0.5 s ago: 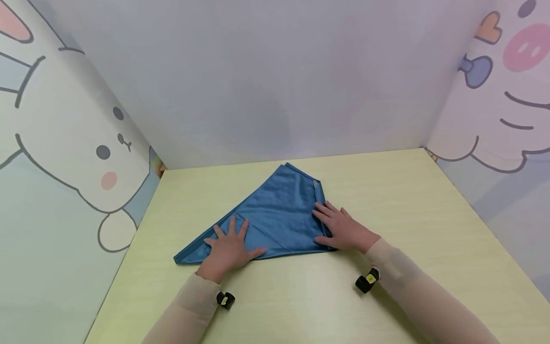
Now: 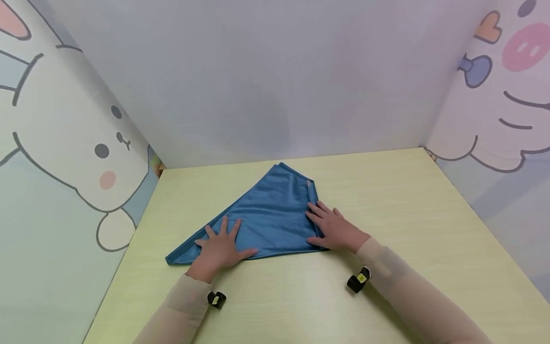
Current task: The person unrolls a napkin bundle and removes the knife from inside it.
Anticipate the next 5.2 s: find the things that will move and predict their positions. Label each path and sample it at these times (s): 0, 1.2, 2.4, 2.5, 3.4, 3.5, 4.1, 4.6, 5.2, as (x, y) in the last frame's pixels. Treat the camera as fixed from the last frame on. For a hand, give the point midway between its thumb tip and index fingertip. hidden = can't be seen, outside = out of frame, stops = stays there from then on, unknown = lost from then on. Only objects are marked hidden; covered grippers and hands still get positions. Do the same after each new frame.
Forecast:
silver table knife: (309, 184) hidden hidden (313, 184) (321, 189) stops

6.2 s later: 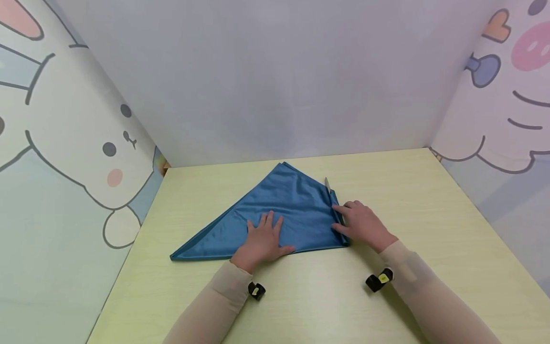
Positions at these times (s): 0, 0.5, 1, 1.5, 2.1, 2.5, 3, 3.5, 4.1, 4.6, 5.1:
silver table knife: (328, 188) (333, 187) (337, 193) (338, 194) (338, 194) (338, 194) (338, 194) (339, 194) (338, 193) (338, 191) (343, 194)
right hand: (335, 219) (340, 217) (345, 217) (347, 218) (339, 215) (338, 216) (341, 214) (342, 214) (344, 213) (347, 213) (354, 212)

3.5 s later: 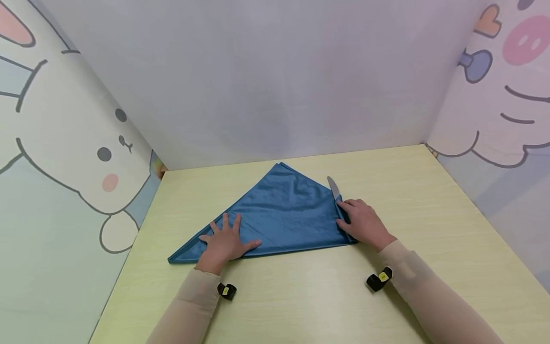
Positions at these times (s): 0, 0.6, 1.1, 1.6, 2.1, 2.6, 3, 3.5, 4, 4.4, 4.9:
right hand: (340, 213) (341, 212) (344, 212) (351, 211) (355, 211) (351, 211) (340, 212) (332, 214) (336, 215) stops

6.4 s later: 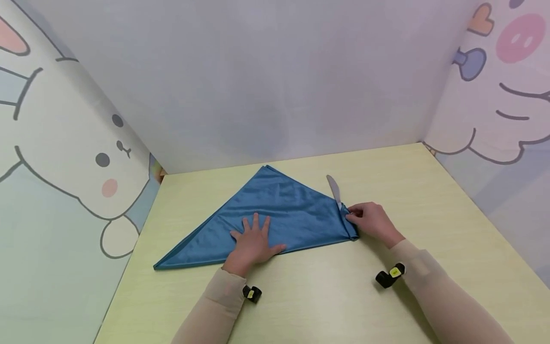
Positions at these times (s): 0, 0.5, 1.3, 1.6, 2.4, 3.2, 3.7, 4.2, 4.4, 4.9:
right hand: (349, 216) (349, 216) (344, 218) (345, 218) (348, 217) (350, 215) (355, 214) (358, 212) stops

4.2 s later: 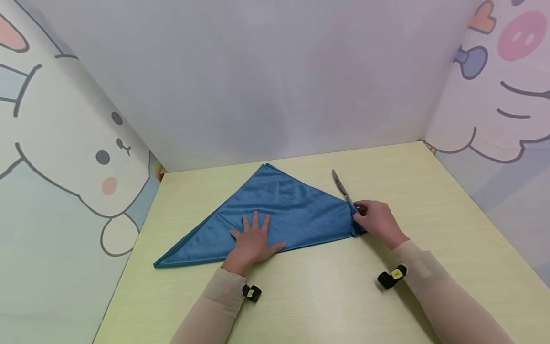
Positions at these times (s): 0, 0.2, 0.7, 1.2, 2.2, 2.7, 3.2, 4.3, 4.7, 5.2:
right hand: (358, 211) (359, 211) (360, 212) (360, 212) (352, 230) (347, 234) (349, 232) (380, 210) (386, 215) (389, 221)

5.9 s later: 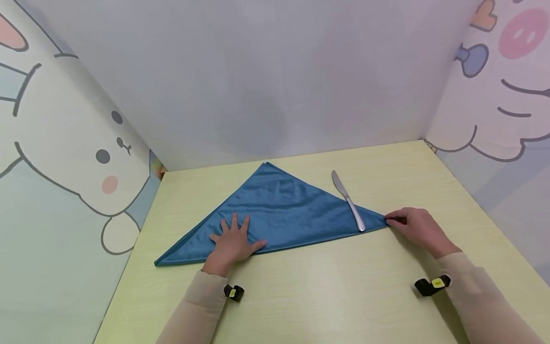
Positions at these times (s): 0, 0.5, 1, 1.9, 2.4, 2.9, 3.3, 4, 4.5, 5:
silver table knife: (349, 200) (349, 200) (349, 200) (347, 199) (346, 199) (347, 199) (345, 200) (351, 187) (366, 179) (365, 181)
right hand: (391, 222) (394, 217) (366, 214) (360, 216) (359, 213) (358, 211) (356, 211) (364, 200) (376, 192) (375, 193)

